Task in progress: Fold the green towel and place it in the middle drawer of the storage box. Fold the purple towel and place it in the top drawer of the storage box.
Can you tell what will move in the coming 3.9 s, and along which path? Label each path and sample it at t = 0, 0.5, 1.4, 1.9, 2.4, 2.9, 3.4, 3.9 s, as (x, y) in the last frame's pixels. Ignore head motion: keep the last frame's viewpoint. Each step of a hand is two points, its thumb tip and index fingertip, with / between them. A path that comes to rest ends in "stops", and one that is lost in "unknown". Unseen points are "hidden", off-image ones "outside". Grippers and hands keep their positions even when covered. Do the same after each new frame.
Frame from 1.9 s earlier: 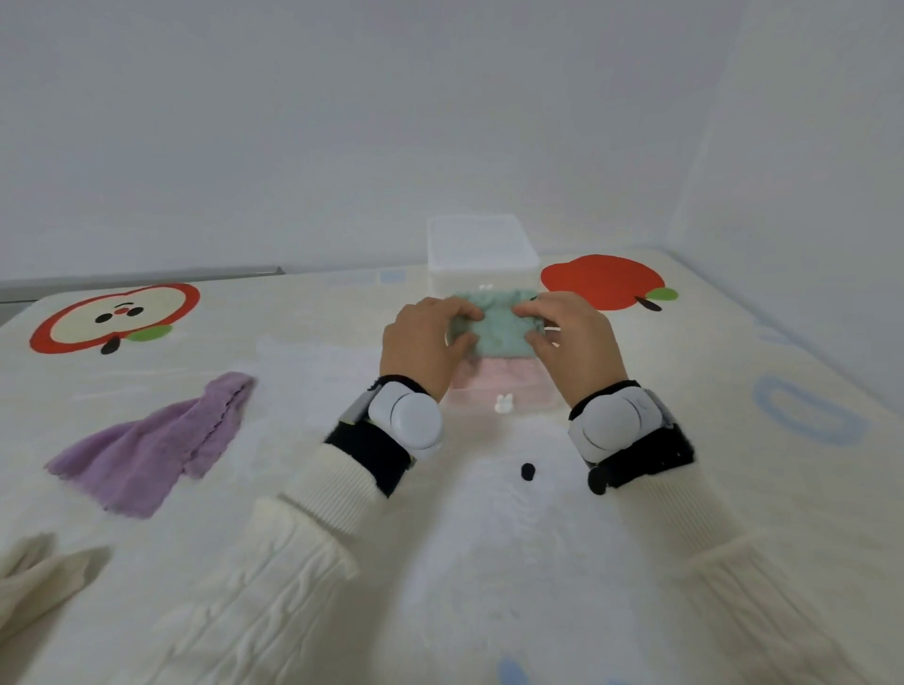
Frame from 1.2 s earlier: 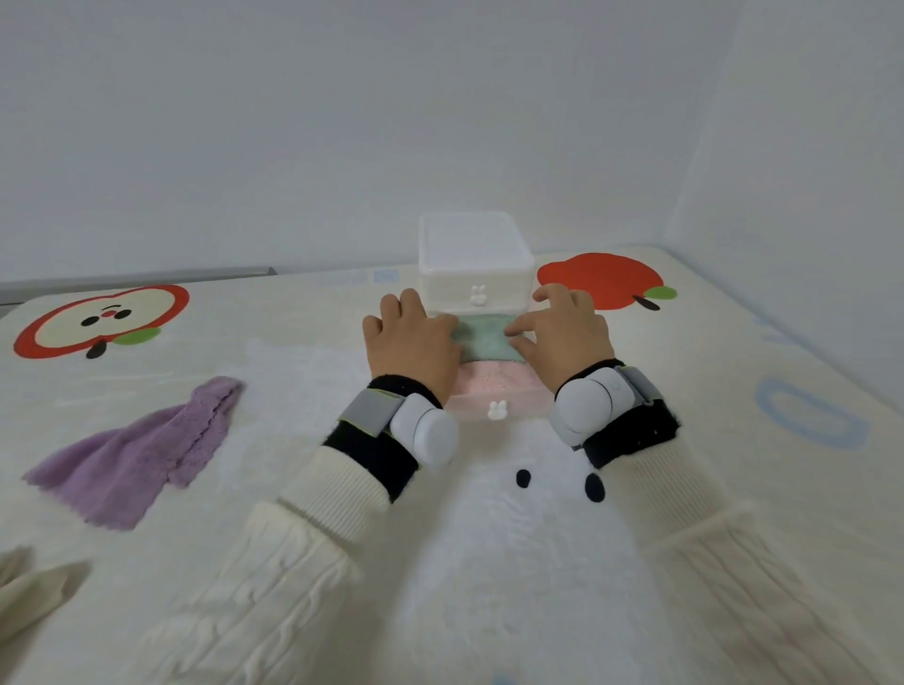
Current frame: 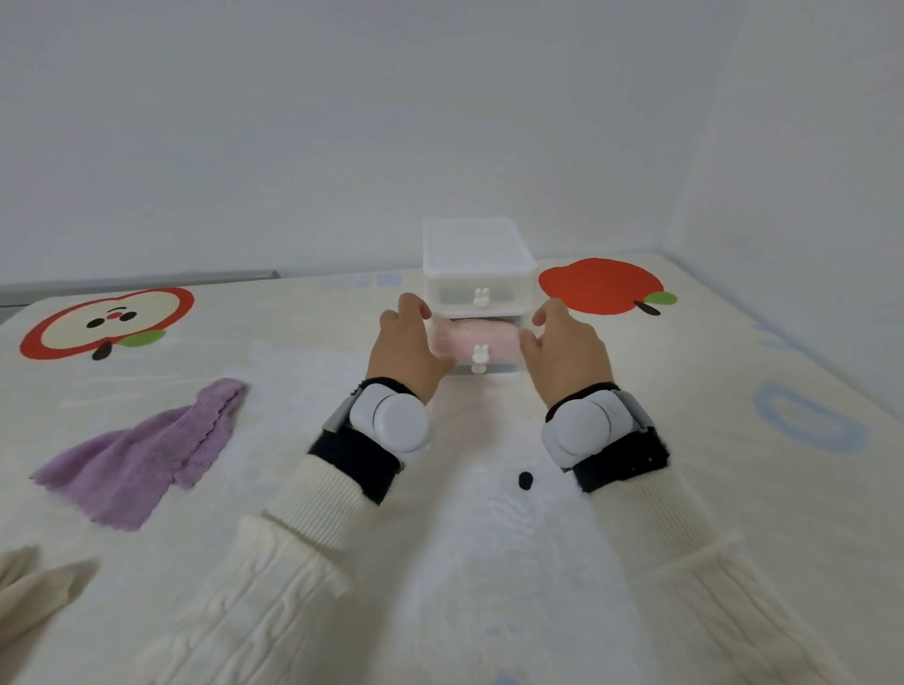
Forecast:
green towel: (481, 324) (479, 310) (477, 289) stops
purple towel: (144, 456) (144, 456) (144, 456) (144, 456) (144, 456) (141, 454) (145, 460) (250, 418)
clear drawer with bunny knob: (480, 343) (481, 330) (481, 316) stops
clear drawer with bunny knob: (480, 294) (480, 294) (484, 345) (497, 336) stops
left hand: (450, 354)/(428, 316) (469, 329)/(462, 296) (473, 392)/(475, 357) (441, 446)/(447, 410) (278, 427)/(291, 405) (191, 429)/(181, 418) (219, 404)/(224, 409) (184, 410)/(187, 399)
right hand: (527, 324)/(540, 324) (502, 325)/(509, 306) (509, 375)/(501, 366) (446, 426)/(441, 427) (295, 428)/(290, 430) (268, 440)/(253, 436) (259, 421)/(265, 380) (313, 378)/(299, 364)

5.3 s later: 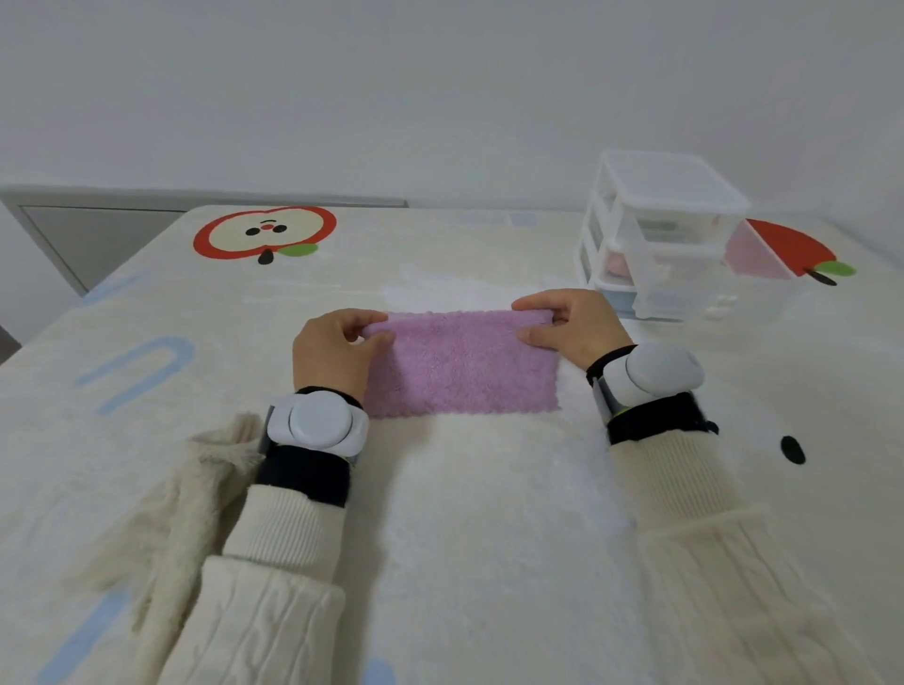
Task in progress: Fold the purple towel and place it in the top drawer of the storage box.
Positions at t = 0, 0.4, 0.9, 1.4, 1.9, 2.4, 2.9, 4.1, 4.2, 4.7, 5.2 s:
purple towel: (462, 363) (461, 340) (462, 336) (477, 369) (460, 372) (475, 374) (487, 368) (519, 240) (562, 229) (659, 256) (650, 279)
left hand: (383, 331)/(388, 317) (382, 310)/(383, 309) (381, 292)/(369, 300) (419, 354)/(413, 351) (425, 347)/(423, 324) (448, 339)/(442, 303) (482, 369)/(497, 366) (514, 236)/(478, 208) (564, 222)/(521, 193) (723, 223)/(699, 239) (728, 239)/(681, 284)
right hand: (518, 335)/(510, 306) (533, 300)/(519, 297) (539, 274)/(537, 302) (533, 331)/(544, 316) (459, 341)/(482, 316) (468, 364)/(459, 348) (480, 338)/(507, 318) (598, 215)/(617, 173) (658, 199)/(684, 169) (789, 236)/(807, 220) (768, 244)/(762, 251)

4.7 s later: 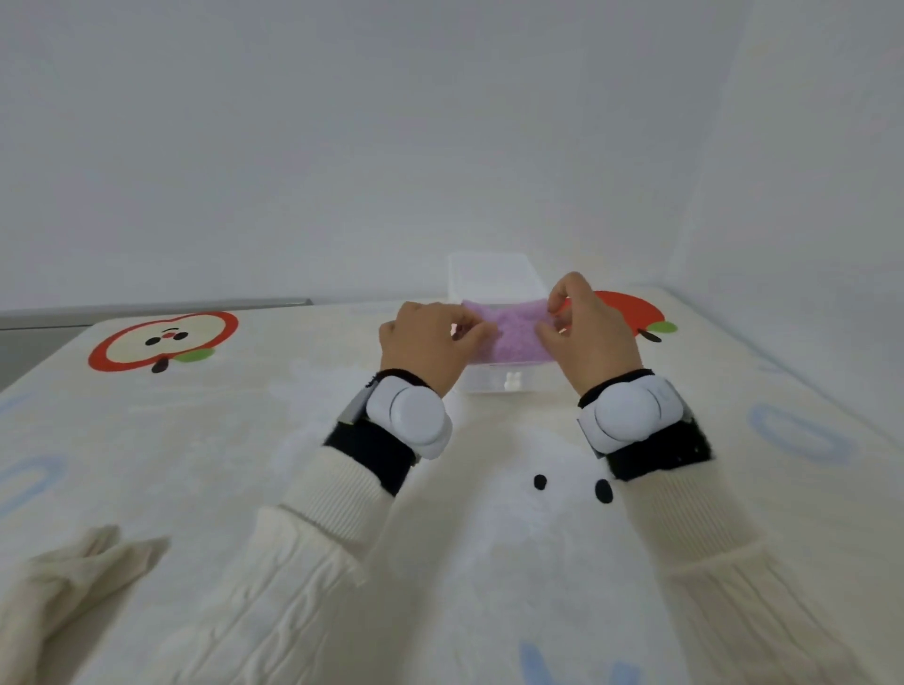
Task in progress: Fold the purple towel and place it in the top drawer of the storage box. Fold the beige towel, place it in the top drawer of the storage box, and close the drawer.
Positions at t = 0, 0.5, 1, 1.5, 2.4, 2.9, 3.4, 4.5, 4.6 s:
purple towel: (511, 332) (516, 349) (538, 345) stops
beige towel: (56, 586) (56, 586) (56, 586) (47, 569) (29, 535) (149, 469) (302, 476) (293, 434) (289, 435)
left hand: (489, 318)/(483, 329) (501, 328)/(489, 362) (404, 324)/(398, 347) (127, 452)/(141, 453) (45, 431)/(10, 458) (82, 373)/(70, 396) (232, 406)/(216, 412) (227, 396)/(228, 426) (221, 391)/(218, 433)
right hand: (543, 322)/(551, 309) (546, 325)/(548, 329) (441, 313)/(437, 314) (177, 460)/(172, 462) (169, 432)/(174, 435) (276, 407)/(295, 411) (372, 387)/(394, 383) (381, 384)/(381, 391) (380, 379)/(380, 394)

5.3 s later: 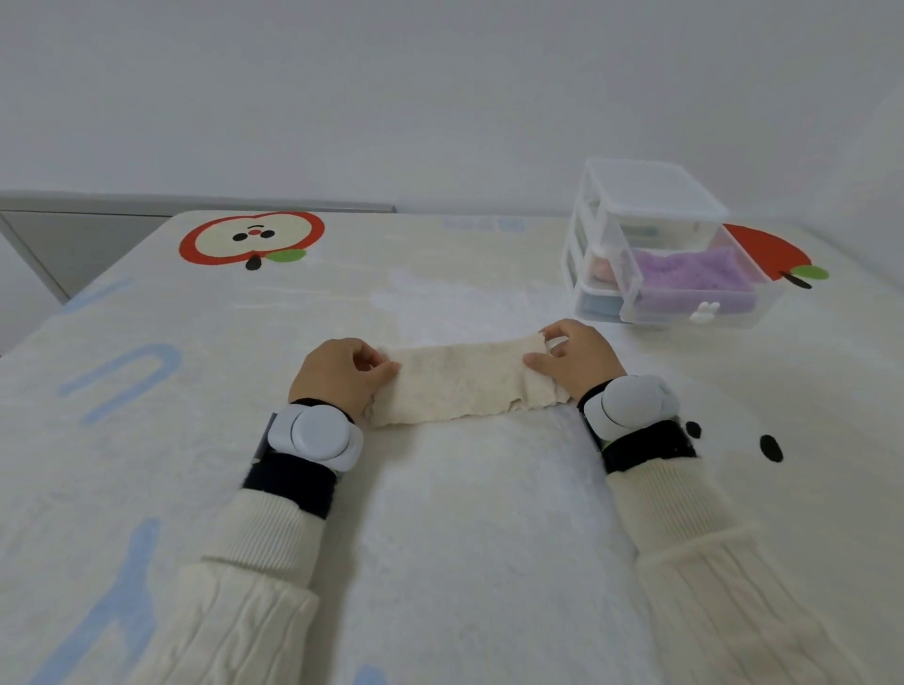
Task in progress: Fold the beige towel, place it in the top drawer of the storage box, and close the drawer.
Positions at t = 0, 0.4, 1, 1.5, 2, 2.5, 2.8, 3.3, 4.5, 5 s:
beige towel: (463, 379) (468, 379) (472, 372) (449, 373) (470, 368) (501, 368) (492, 356) (547, 270) (697, 234) (685, 245)
left hand: (393, 359)/(380, 368) (395, 351)/(385, 362) (406, 345)/(400, 336) (421, 360)/(417, 329) (457, 350)/(450, 303) (504, 346)/(487, 327) (518, 405)/(498, 369) (500, 260)/(523, 243) (652, 234)/(661, 223) (647, 243)/(628, 249)
right hand: (525, 352)/(539, 334) (535, 351)/(547, 321) (535, 346)/(553, 315) (464, 344)/(476, 322) (467, 388)/(467, 331) (507, 347)/(512, 330) (494, 348)/(498, 325) (582, 244)/(573, 185) (719, 241)/(702, 233) (714, 245)/(683, 254)

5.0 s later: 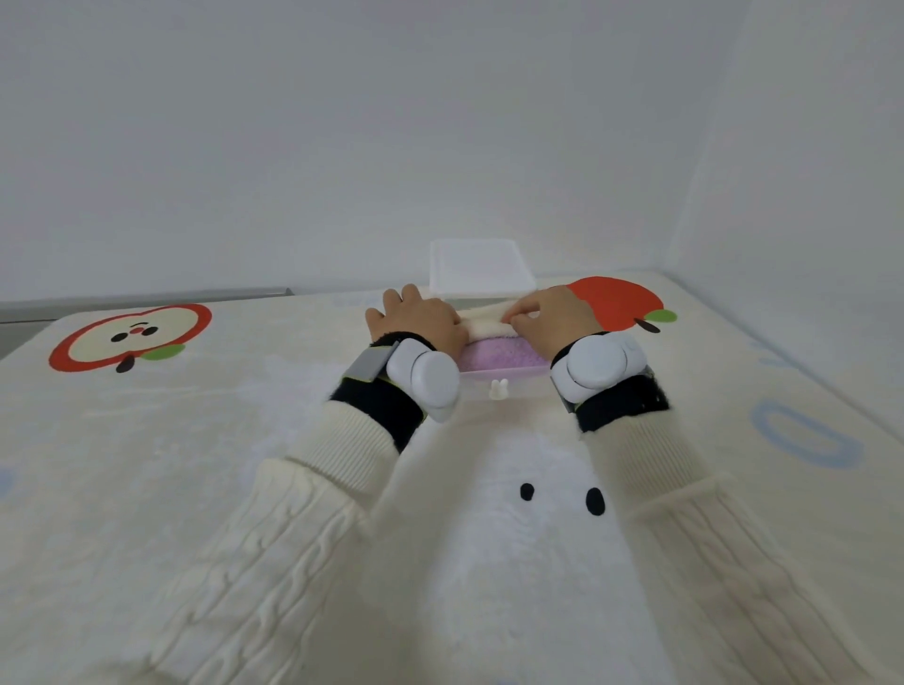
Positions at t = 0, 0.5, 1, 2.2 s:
purple towel: (500, 356) (500, 356) (491, 324) (438, 257)
beige towel: (487, 322) (486, 321) (479, 301) hidden
white plastic storage box: (480, 287) (480, 287) (480, 287) (434, 251)
clear drawer with bunny knob: (499, 364) (497, 363) (490, 333) (438, 259)
left hand: (457, 323)/(453, 325) (496, 353)/(463, 319) (465, 342)/(427, 269) (411, 253)/(395, 242)
right hand: (518, 317)/(493, 328) (530, 300)/(530, 294) (521, 286)/(541, 283) (455, 256)/(474, 239)

